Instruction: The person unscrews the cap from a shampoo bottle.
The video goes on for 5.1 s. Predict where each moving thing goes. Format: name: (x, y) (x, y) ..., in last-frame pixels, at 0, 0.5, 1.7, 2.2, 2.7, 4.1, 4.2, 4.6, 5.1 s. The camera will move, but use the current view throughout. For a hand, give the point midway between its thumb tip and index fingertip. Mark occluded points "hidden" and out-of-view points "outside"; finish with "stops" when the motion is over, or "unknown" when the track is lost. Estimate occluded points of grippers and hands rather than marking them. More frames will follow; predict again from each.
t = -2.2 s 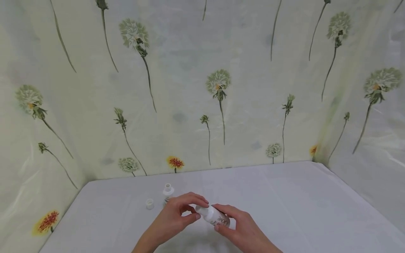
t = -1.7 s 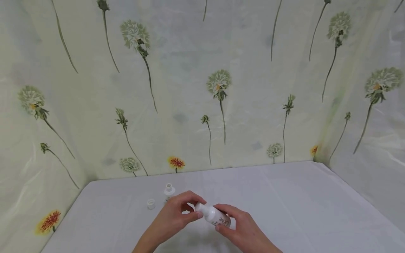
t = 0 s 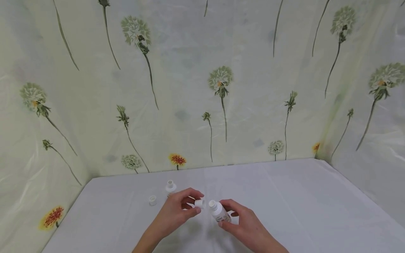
small white shampoo bottle: (220, 213) (221, 210) (234, 200) (240, 195) (245, 192) (253, 188) stops
white screw cap: (199, 204) (199, 203) (210, 204) (219, 202) (221, 203) (229, 195) (230, 195) (230, 193) (232, 192)
left hand: (210, 201) (211, 198) (220, 203) (229, 202) (231, 203) (238, 194) stops
right hand: (223, 209) (224, 207) (238, 198) (245, 193) (250, 190) (258, 186) stops

